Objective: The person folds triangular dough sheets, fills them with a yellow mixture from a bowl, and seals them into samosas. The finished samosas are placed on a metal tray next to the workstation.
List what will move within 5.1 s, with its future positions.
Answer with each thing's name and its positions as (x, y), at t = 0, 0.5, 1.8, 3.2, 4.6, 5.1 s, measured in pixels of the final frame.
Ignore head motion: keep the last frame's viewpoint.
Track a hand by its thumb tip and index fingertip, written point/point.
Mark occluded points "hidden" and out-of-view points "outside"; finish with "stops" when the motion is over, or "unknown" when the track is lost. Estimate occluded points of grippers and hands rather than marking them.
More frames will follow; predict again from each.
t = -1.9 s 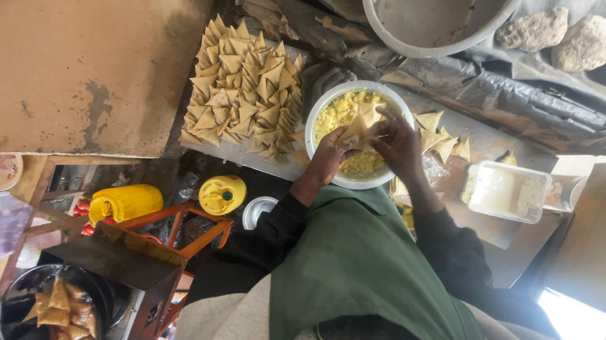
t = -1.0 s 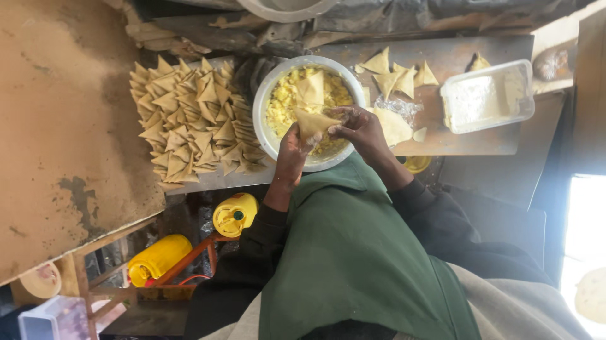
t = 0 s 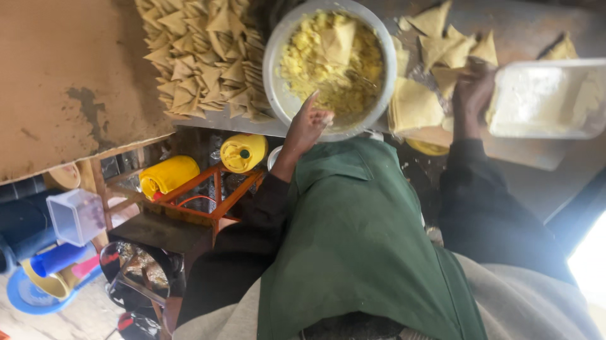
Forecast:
dough cone folded into a samosa: (337, 43) (324, 51) (313, 90) (228, 112) (308, 79) (239, 101)
metal spoon: (363, 79) (363, 79) (363, 79) hidden (351, 98) (357, 102)
left hand: (333, 118)/(318, 90) (287, 130)/(288, 113) (304, 94)/(305, 77) (264, 111)/(236, 94) (327, 84)/(317, 62) (275, 106)/(272, 89)
right hand: (470, 71)/(473, 51) (342, 49)/(343, 44) (335, 91)/(340, 87) (371, 105)/(374, 107) (377, 124)/(354, 107) (364, 110)/(351, 102)

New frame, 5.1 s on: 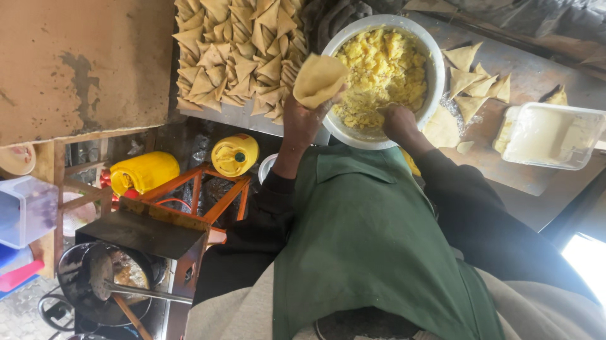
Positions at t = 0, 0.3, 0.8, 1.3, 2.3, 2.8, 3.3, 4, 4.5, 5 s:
dough cone folded into a samosa: (319, 81) (326, 96) (349, 105) (335, 67) (358, 55) (342, 65) (348, 78) (388, 99) (377, 93) (406, 93)
metal spoon: (381, 110) (382, 106) (384, 99) (412, 76) hidden hidden hidden hidden hidden hidden
left hand: (336, 95)/(335, 78) (333, 114)/(328, 95) (350, 119)/(347, 97) (348, 87)/(344, 68) (366, 85)/(358, 51) (354, 85)/(351, 66) (348, 78)/(353, 68) (395, 108)/(397, 92) (377, 103)/(373, 84) (400, 103)/(401, 86)
right hand: (389, 118)/(376, 109) (379, 122)/(368, 115) (412, 121)/(404, 103) (436, 98)/(429, 84) (353, 87)/(351, 70) (338, 77)/(333, 58) (364, 71)/(367, 44) (404, 113)/(413, 104) (545, 131)/(567, 118) (534, 123)/(521, 110)

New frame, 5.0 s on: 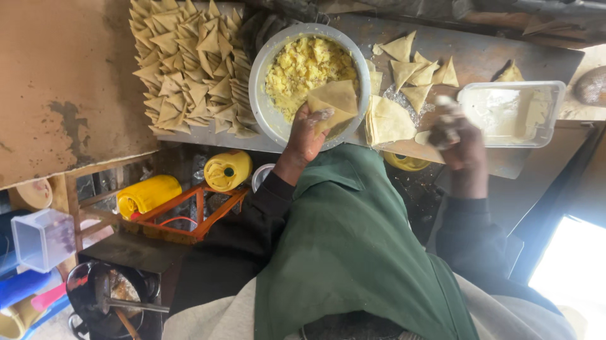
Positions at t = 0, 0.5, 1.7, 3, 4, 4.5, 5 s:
dough cone folded into a samosa: (333, 103) (327, 110) (299, 88) (289, 101) (296, 107) (315, 119) (322, 123)
left hand: (329, 113)/(329, 97) (316, 117)/(322, 103) (293, 115)/(297, 98) (279, 118)/(280, 102) (283, 113)/(294, 97) (306, 132)/(308, 111) (285, 146)/(311, 110)
right hand: (456, 118)/(443, 107) (354, 139)/(339, 109) (310, 131)/(283, 101) (313, 120)/(288, 102) (295, 126)/(289, 86) (308, 100)/(299, 66) (320, 134)/(311, 104)

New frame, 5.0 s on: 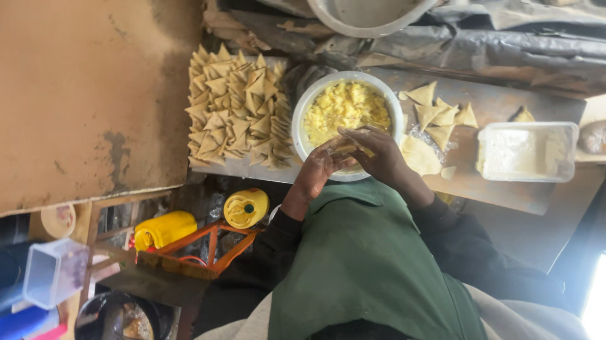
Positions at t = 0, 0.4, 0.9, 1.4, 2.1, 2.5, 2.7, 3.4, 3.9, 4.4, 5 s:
dough cone folded into a samosa: (347, 149) (364, 165) (379, 165) (431, 117) (433, 124) stops
thin triangular dough sheet: hidden hidden (404, 155) (404, 155) (404, 155) (404, 155) (404, 155) (409, 156) (424, 180) (441, 185) (439, 185)
left hand: (318, 166)/(339, 136) (362, 165)/(364, 154) (379, 166)/(374, 147) (343, 164)/(339, 151) (329, 167)/(333, 160) (325, 169)/(329, 163) (329, 171)/(332, 165) (394, 170)/(404, 143) (392, 167)/(402, 148) (447, 197)/(446, 167) (410, 182)/(411, 172)
right hand: (350, 155)/(343, 127) (382, 150)/(384, 132) (392, 156)/(405, 131) (446, 107)/(463, 93) (394, 138)/(394, 132) (409, 155)/(415, 150) (413, 165)/(416, 161) (413, 163)/(416, 157) (449, 193)/(451, 189) (458, 186)/(465, 174) (452, 189)/(459, 182)

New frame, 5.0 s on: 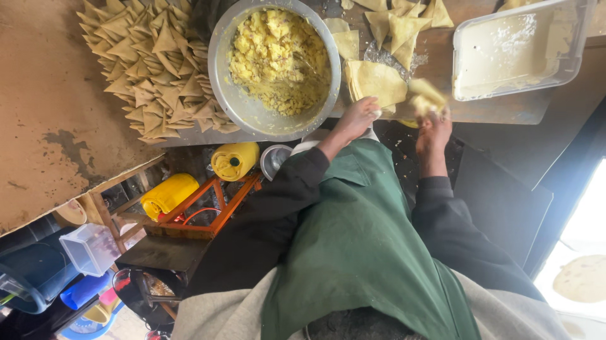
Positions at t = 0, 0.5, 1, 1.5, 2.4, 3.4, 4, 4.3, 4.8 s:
thin triangular dough sheet: (426, 96) (439, 84) stops
thin triangular dough sheet: (377, 82) (377, 82) (351, 77) (391, 111) (388, 61) (393, 68) (386, 73) (391, 83) (400, 70)
left hand: (378, 112)/(379, 97) (341, 124)/(348, 115) (352, 123)/(341, 96) (370, 102)/(374, 95) (375, 104)/(382, 89) (362, 92)/(374, 82) (361, 91)/(370, 90) (362, 88)/(369, 92) (367, 88)/(370, 91)
right hand: (429, 110)/(439, 98) (366, 71)/(363, 54) (368, 93)/(369, 90) (402, 119)/(406, 109) (397, 90)/(390, 66) (400, 97)/(393, 78) (392, 100)/(386, 74) (380, 121)/(377, 105) (396, 90)/(398, 67)

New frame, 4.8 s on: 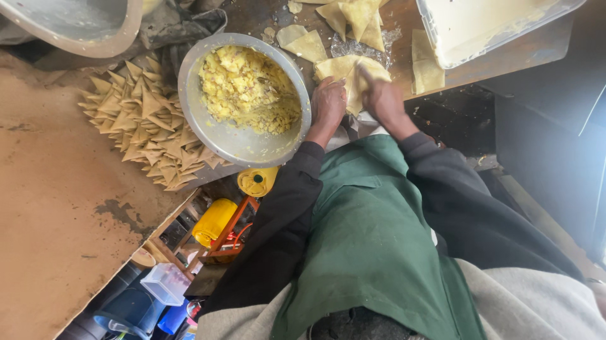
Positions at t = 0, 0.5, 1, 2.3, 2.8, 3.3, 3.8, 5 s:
metal spoon: (276, 92) (276, 92) (276, 92) hidden hidden hidden (234, 128) (270, 133)
thin triangular dough sheet: (354, 79) (369, 79) (370, 80) (215, 187) (199, 230) (170, 235) (173, 242) (197, 200)
left hand: (341, 96)/(345, 98) (356, 77)/(359, 69) (352, 63)/(353, 61) (210, 200)/(204, 182) (208, 226)/(196, 222) (180, 225)/(173, 226) (181, 232)/(170, 232) (210, 203)/(192, 195)
right hand: (370, 90)/(366, 67) (389, 78)/(394, 73) (372, 114)/(363, 99) (220, 193)/(214, 178) (197, 191)/(175, 193) (276, 112)/(272, 100) (253, 139)/(228, 133) (274, 133)/(273, 133)

